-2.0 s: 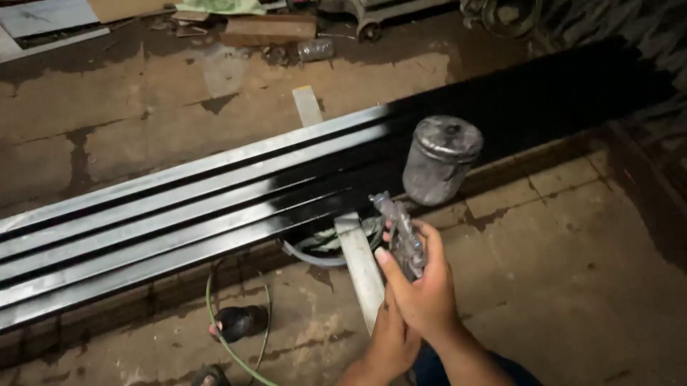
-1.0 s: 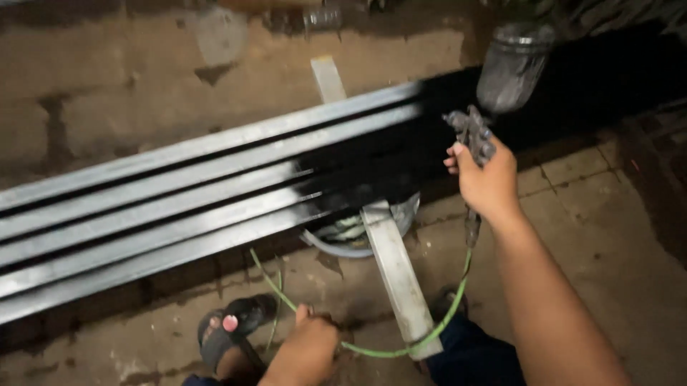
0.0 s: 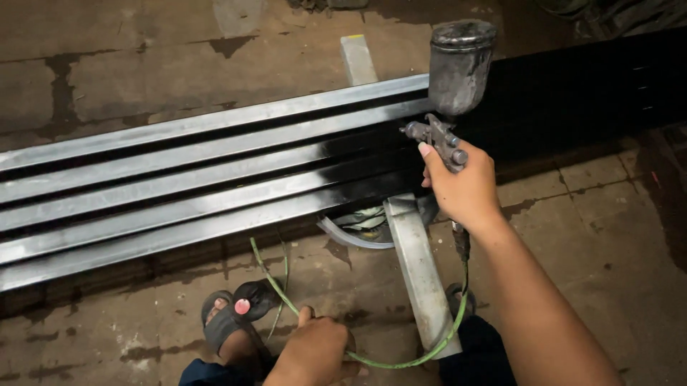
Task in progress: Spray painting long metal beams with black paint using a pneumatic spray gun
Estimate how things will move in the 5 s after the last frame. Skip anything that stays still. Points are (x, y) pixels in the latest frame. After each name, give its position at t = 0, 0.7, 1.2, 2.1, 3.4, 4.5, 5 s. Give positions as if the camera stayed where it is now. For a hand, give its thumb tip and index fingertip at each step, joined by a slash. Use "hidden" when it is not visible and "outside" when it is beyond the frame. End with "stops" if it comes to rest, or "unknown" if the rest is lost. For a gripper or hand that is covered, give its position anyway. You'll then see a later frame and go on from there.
metal spray gun with paint cup: (442, 131) (384, 141) (368, 145) (429, 133) (541, 109) (469, 117) (426, 125)
green air hose: (384, 366) (384, 372) (381, 372) (392, 367) (424, 353) (415, 366) (408, 371)
left hand: (365, 378)/(333, 365) (365, 376)/(330, 363) (364, 376)/(332, 361) (367, 370)/(342, 354) (407, 358)/(386, 355) (396, 366)/(371, 363) (390, 374)/(362, 375)
right hand: (425, 147)/(428, 166) (370, 163)/(378, 182) (357, 171)/(357, 176) (414, 150)/(418, 167) (524, 119)/(540, 114) (454, 130)/(456, 102) (412, 142)/(414, 111)

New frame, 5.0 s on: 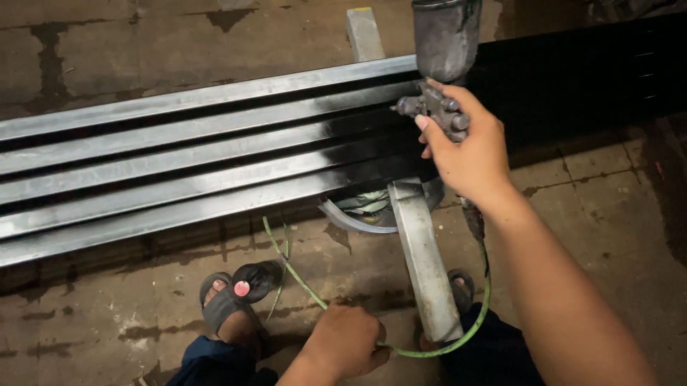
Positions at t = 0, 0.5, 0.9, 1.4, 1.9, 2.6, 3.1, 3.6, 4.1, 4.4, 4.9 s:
metal spray gun with paint cup: (438, 101) (392, 105) (417, 100) (472, 94) (520, 87) (543, 78) (506, 80) (469, 84) (434, 86) (424, 86) (395, 90)
green air hose: (408, 353) (399, 355) (401, 354) (410, 351) (418, 342) (424, 332) (419, 338) (415, 342) (410, 346) (406, 349) (401, 359)
left hand: (390, 355)/(361, 356) (386, 359)/(363, 352) (386, 358)/(362, 351) (394, 355)/(368, 350) (406, 347)/(378, 344) (413, 340)/(396, 335) (407, 343)/(388, 342) (404, 347)/(382, 343) (400, 350)/(379, 348) (393, 355)/(373, 350) (389, 366)/(365, 360)
right hand: (422, 119)/(426, 86) (380, 125)/(376, 89) (402, 116)/(401, 82) (456, 107)/(459, 75) (502, 99)/(510, 67) (525, 89)/(533, 54) (489, 93)/(492, 59) (454, 99)/(453, 63) (421, 102)/(420, 66) (411, 103)/(410, 66) (384, 105)/(379, 70)

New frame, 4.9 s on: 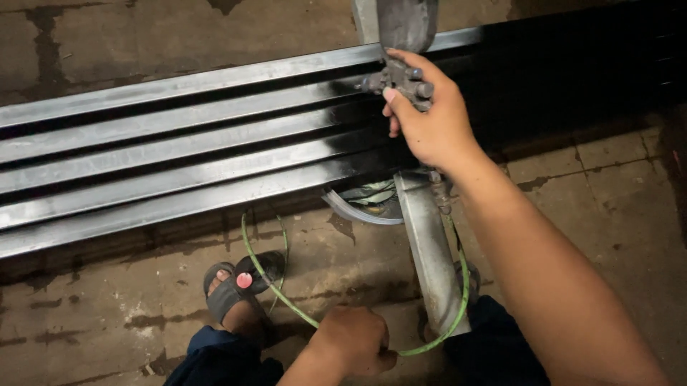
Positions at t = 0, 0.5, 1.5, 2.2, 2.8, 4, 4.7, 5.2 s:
metal spray gun with paint cup: (403, 75) (441, 71) (526, 57) (601, 49) (548, 65) (462, 68) (398, 59) (437, 59)
green air hose: (406, 353) (407, 348) (414, 331) (422, 319) (421, 334) (411, 347) (402, 346) (404, 345)
left hand: (394, 360)/(368, 353) (397, 356)/(376, 347) (409, 344)/(387, 340) (411, 338)/(395, 325) (407, 345)/(378, 342) (426, 369)/(382, 349) (422, 371)/(360, 353) (423, 369)/(363, 349)
right hand: (390, 92)/(385, 53) (429, 86)/(429, 48) (507, 70)/(517, 34) (578, 59)/(600, 22) (530, 77)/(539, 38) (447, 84)/(446, 43) (386, 74)/(377, 32) (425, 72)/(421, 35)

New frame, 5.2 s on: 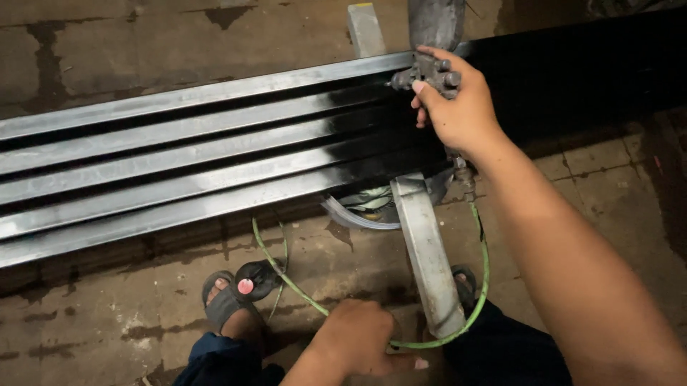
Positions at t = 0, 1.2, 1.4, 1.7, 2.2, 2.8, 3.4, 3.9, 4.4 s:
metal spray gun with paint cup: (432, 71) (387, 74) (381, 75) (395, 91) (449, 85) (513, 78) (564, 43) (530, 52) (497, 55)
green air hose: (406, 345) (407, 350) (408, 350) (411, 356) (416, 355) (420, 335) (434, 300) (431, 307) (425, 317)
left hand: (426, 367)/(366, 351) (426, 372)/(366, 356) (427, 372)/(367, 355) (425, 375)/(367, 358) (427, 374)/(369, 359) (417, 345)/(383, 340) (414, 341)/(424, 294) (420, 335)/(419, 298) (418, 340)/(406, 319)
right hand: (420, 83)/(416, 49) (380, 90)/(368, 53) (376, 93)/(364, 54) (384, 110)/(377, 72) (439, 99)/(437, 63) (498, 91)/(504, 55) (550, 47)/(556, 17) (515, 61)/(521, 27) (483, 63)/(486, 28)

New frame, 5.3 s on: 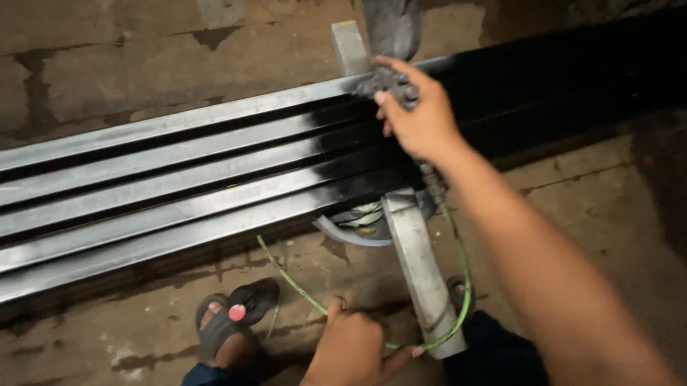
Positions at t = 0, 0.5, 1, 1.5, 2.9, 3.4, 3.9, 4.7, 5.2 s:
metal spray gun with paint cup: (391, 83) (355, 93) (377, 88) (428, 76) (515, 61) (482, 66) (442, 68) (373, 78) (399, 77)
green air hose: (397, 346) (398, 352) (400, 352) (404, 350) (422, 329) (415, 335) (410, 343) (390, 362) (407, 356)
left hand: (419, 353)/(372, 352) (425, 361)/(367, 363) (426, 361)/(367, 364) (424, 360)/(373, 361) (408, 336)/(401, 334) (408, 343)/(390, 339) (409, 349)/(385, 347) (387, 373)/(353, 369) (403, 365)/(382, 352)
right hand: (382, 95)/(377, 60) (348, 108)/(337, 73) (370, 102)/(361, 66) (419, 89)/(416, 55) (503, 69)/(507, 36) (468, 76)/(469, 42) (428, 79)/(424, 44) (363, 94)/(358, 52) (388, 91)/(383, 55)

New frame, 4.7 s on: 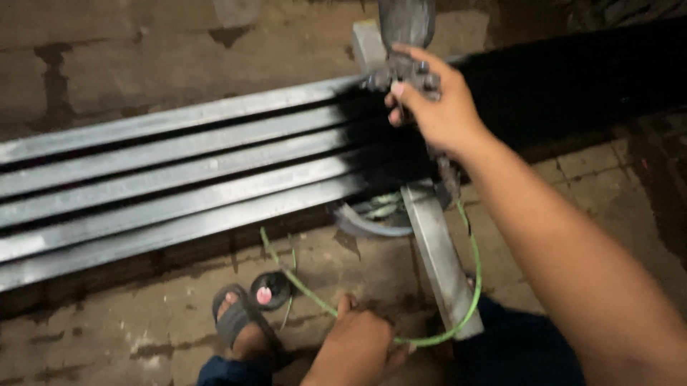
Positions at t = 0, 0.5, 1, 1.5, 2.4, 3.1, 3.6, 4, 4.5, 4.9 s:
metal spray gun with paint cup: (407, 71) (427, 72) (483, 69) (551, 49) (519, 51) (479, 51) (446, 59) (412, 64) (396, 64) (407, 68)
green air hose: (412, 342) (427, 338) (432, 328) (435, 300) (428, 300) (424, 306) (418, 315) (411, 320) stops
left hand: (410, 352)/(376, 348) (424, 346)/(402, 335) (430, 336)/(405, 327) (423, 311)/(415, 300) (414, 322)/(416, 295) (422, 316)/(408, 305) (410, 322)/(388, 326) (386, 318)/(380, 325) (388, 318)/(381, 329) (390, 324)/(381, 334)
right hand: (396, 86)/(394, 46) (416, 84)/(412, 51) (470, 79)/(473, 47) (533, 56)/(543, 23) (507, 62)/(511, 30) (467, 64)/(466, 31) (435, 69)/(431, 38) (406, 77)/(398, 45) (388, 79)/(380, 44) (398, 81)/(390, 48)

